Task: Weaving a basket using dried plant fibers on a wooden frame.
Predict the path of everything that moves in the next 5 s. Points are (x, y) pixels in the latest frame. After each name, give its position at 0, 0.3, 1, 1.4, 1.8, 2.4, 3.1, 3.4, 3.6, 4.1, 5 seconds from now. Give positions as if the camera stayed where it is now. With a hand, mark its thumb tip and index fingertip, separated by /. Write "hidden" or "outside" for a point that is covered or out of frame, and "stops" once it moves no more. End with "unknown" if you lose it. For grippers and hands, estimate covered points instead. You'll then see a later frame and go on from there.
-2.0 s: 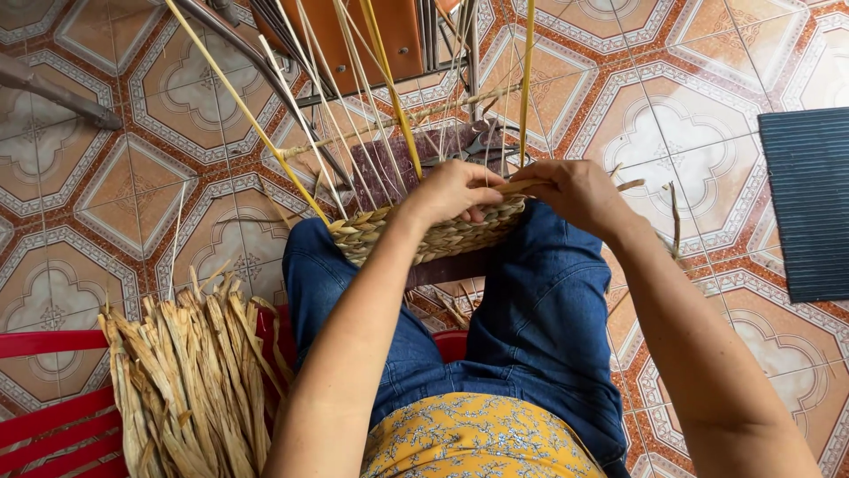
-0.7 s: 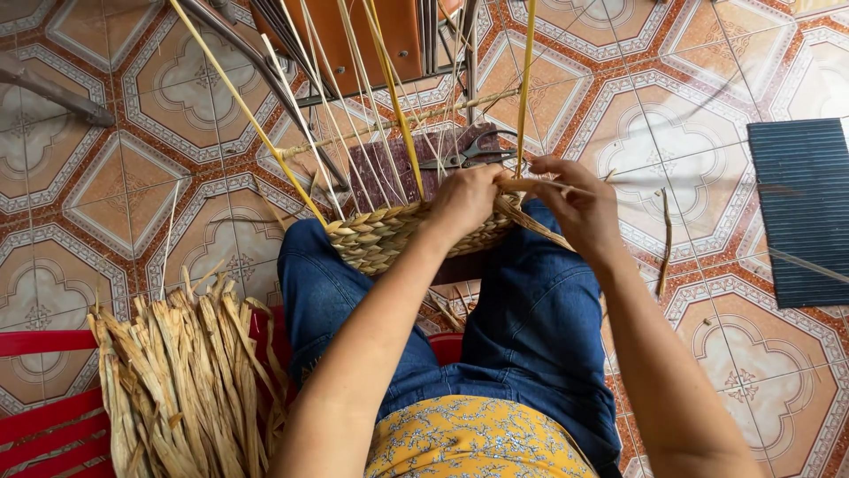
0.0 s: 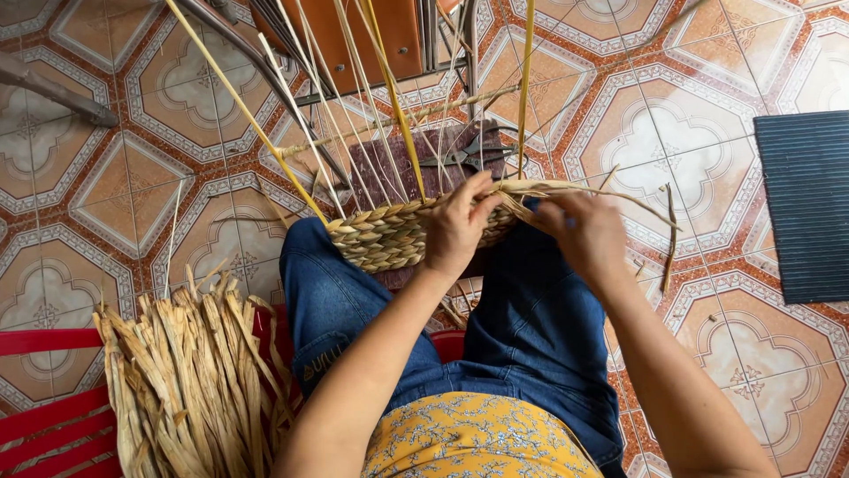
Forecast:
woven basket panel on stick frame: (414, 231) (417, 234) (411, 236) (416, 233) (420, 227) (416, 232) (415, 232) (419, 235) (419, 236) (421, 240) (439, 228)
dried fiber strand: (557, 187) (535, 196) (512, 178) (555, 156) (560, 191) (523, 180) (523, 162) (492, 146) (484, 153) (498, 192) (453, 223)
left hand: (498, 195)/(487, 174) (514, 187)/(511, 182) (495, 173)/(490, 182) (508, 167)/(512, 172) (540, 190)/(535, 164) (513, 162)/(512, 165) (507, 153)/(499, 158) (512, 159)/(497, 160) (512, 174)/(495, 179) (506, 214)/(512, 204) (437, 213)/(441, 196)
right hand: (539, 210)/(546, 199) (543, 201)/(545, 192) (522, 164)/(523, 148) (553, 148)/(543, 145) (555, 189)/(552, 182) (534, 181)/(528, 168) (524, 187)/(513, 169) (513, 190)/(507, 176) (513, 189)/(510, 179) (517, 196)/(516, 182) (507, 181)/(509, 169)

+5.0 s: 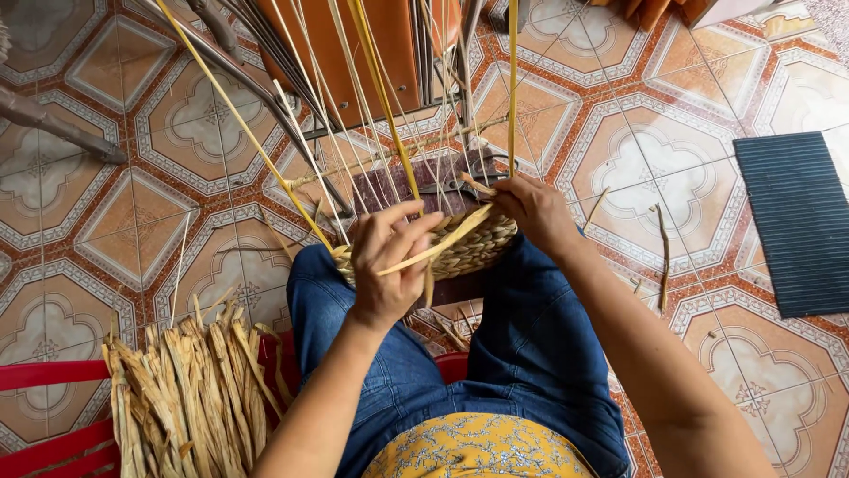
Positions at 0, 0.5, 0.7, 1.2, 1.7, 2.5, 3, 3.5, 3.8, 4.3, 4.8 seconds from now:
woven basket panel on stick frame: (432, 247) (414, 253) (414, 255) (413, 256) (425, 250) (415, 251) (416, 252) (419, 253) (414, 254) (423, 250) (422, 255)
dried fiber strand: (446, 242) (488, 286) (506, 300) (475, 291) (395, 234) (399, 194) (376, 283) (368, 261) (449, 288) (436, 276) (417, 457)
left hand: (430, 232)/(432, 216) (501, 206)/(499, 204) (492, 215)/(486, 185) (486, 216)/(459, 193) (464, 212)/(456, 206) (503, 228)/(504, 221) (466, 218)/(450, 197) (455, 209)/(446, 208) (465, 206)/(458, 189) (441, 214)/(434, 218) (325, 258)/(338, 249)
right hand: (496, 201)/(497, 189) (503, 193)/(500, 191) (493, 200)/(494, 197) (498, 192)/(502, 184) (476, 204)/(476, 191) (484, 196)/(477, 188) (482, 189)/(487, 183) (465, 205)/(464, 194) (472, 197)/(473, 190) (484, 188)/(476, 182) (509, 203)/(507, 194)

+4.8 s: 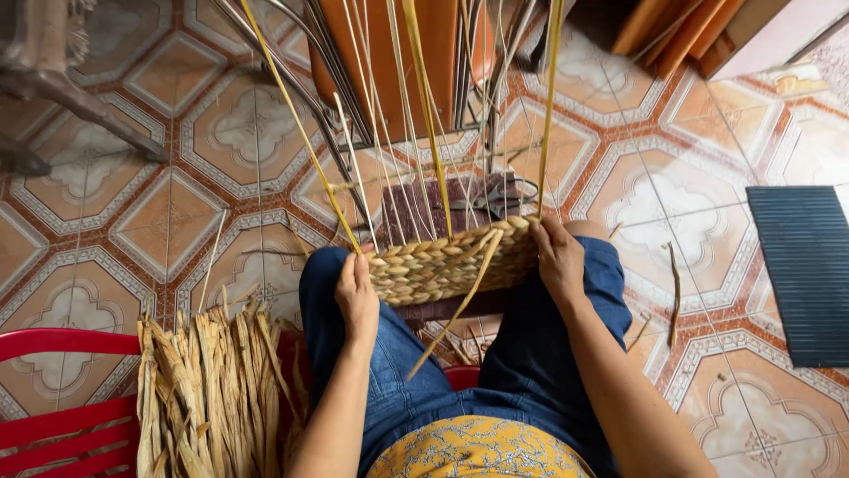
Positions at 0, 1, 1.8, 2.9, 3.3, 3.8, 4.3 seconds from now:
woven basket panel on stick frame: (448, 263) (461, 345) (460, 325) (462, 321) (463, 322) (455, 318) (463, 320)
dried fiber strand: (459, 305) (459, 305) (459, 305) (471, 354) (469, 353) (485, 354) (472, 362)
long dried fiber strand: hidden hidden hidden hidden hidden (278, 371) (288, 348)
left hand: (359, 256)/(370, 250) (346, 311)/(369, 313) (348, 292)/(371, 297) (470, 273)/(464, 264) (468, 273)/(464, 271) (258, 318)/(256, 323) (252, 254)/(259, 250)
right hand: (536, 223)/(534, 216) (562, 290)/(556, 273) (557, 264)/(547, 249) (523, 241)/(519, 224) (511, 243)/(518, 240) (511, 235)/(514, 237) (509, 241)/(508, 236)

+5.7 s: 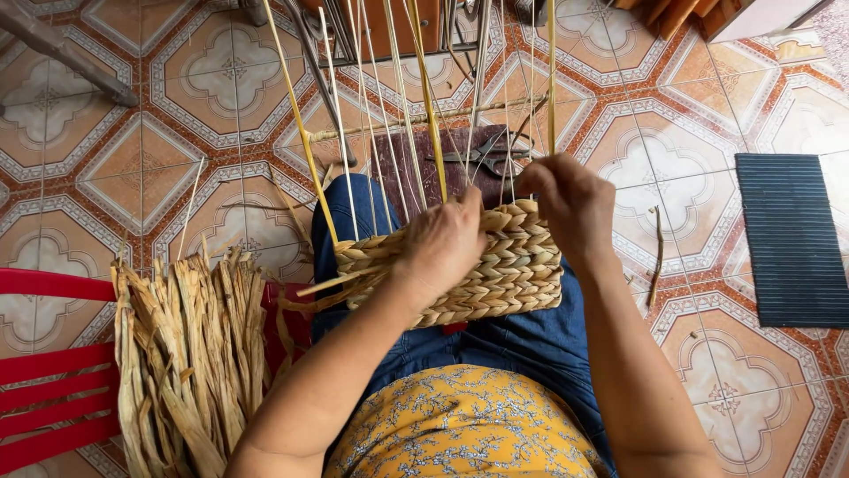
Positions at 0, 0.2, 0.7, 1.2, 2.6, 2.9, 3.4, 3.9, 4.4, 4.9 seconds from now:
dried fiber strand: (385, 266) (380, 213) (469, 105) (378, 228) (387, 241) (444, 245) (410, 282) (411, 297) hidden hidden
long dried fiber strand: (338, 295) (326, 300) (326, 303) (333, 303) (385, 173) (385, 169) (402, 133) (361, 172) (349, 206) (363, 188)
left hand: (473, 231)/(465, 201) (475, 216)/(467, 212) (475, 205)/(474, 182) (463, 214)/(456, 190) (467, 206)/(466, 206) (452, 184)/(462, 185) (335, 157)/(360, 73) (430, 239)/(413, 233) (444, 239)/(441, 226) (432, 250)/(418, 241)
right hand: (517, 183)/(516, 178) (484, 217)/(483, 194) (496, 205)/(496, 201) (483, 212)/(478, 204) (483, 209)/(485, 198) (479, 200)/(479, 196) (462, 204)/(461, 199) (463, 208)/(468, 199) (484, 195)/(483, 183) (450, 215)/(458, 207)

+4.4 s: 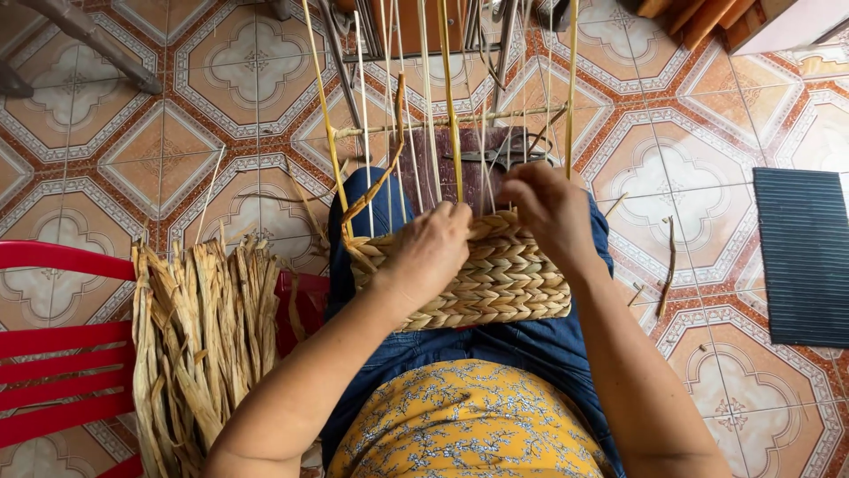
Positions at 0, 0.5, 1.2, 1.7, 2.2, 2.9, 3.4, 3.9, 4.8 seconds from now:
long dried fiber strand: (369, 197) (384, 179) (402, 188) (391, 190) (364, 287) (404, 309) (397, 316) (400, 316) (398, 328)
wide dried fiber strand: hidden hidden hidden hidden hidden hidden (229, 301) (226, 260) (375, 279)
left hand: (461, 234)/(458, 221) (457, 240)/(444, 231) (457, 201)/(450, 174) (415, 224)/(422, 222) (336, 239)/(335, 233) (373, 356)/(372, 341) (252, 259)/(245, 270) (197, 165)/(221, 160) (439, 212)/(448, 208)
right hand: (504, 192)/(504, 181) (469, 210)/(477, 203) (466, 211)/(466, 215) (564, 197)/(569, 177) (560, 197)/(555, 186) (466, 212)/(465, 196) (474, 216)/(468, 200) (474, 211)/(470, 193) (460, 210)/(459, 200)

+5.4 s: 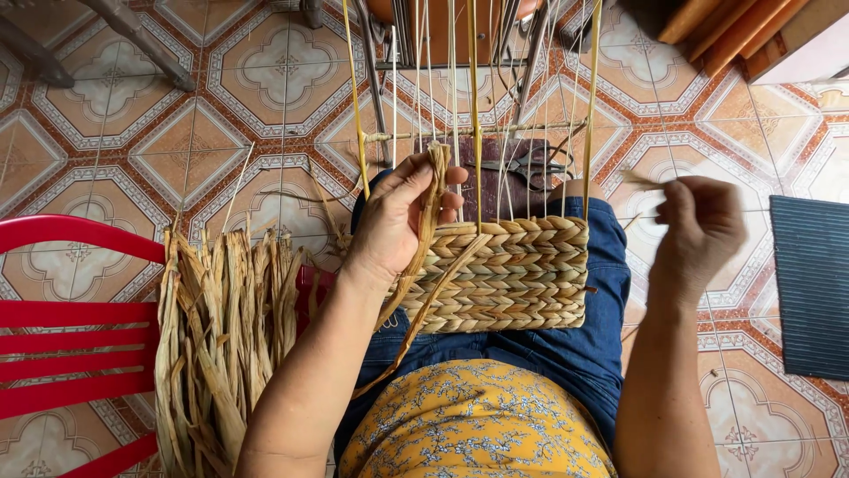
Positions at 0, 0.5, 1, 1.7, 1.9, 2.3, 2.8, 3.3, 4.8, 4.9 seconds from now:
long dried fiber strand: (419, 319) (419, 319) (420, 315) (420, 316) (419, 316) (422, 243) (390, 193) (339, 209) (286, 211) (284, 173)
wide dried fiber strand: (419, 252) (384, 286) (351, 304) (346, 291) (345, 289) (370, 264) (403, 270) (417, 277) (396, 256) (381, 242)
small fiber scrap: (642, 181) (676, 220) stops
left hand: (423, 167)/(444, 157) (488, 211)/(494, 188) (474, 223)/(467, 221) (471, 220)/(470, 224) (472, 225)/(465, 222) (439, 251)/(440, 249) (453, 216)/(462, 218) (390, 167)/(426, 151) (439, 199)/(418, 186) (440, 219)/(423, 218)
right hand: (674, 180)/(679, 186) (499, 217)/(503, 199) (492, 220)/(491, 207) (496, 218)/(495, 209) (496, 219)/(494, 208) (471, 226)/(468, 201) (473, 218)/(472, 210) (466, 210)/(463, 203) (443, 223)/(445, 221) (446, 211)/(451, 212)

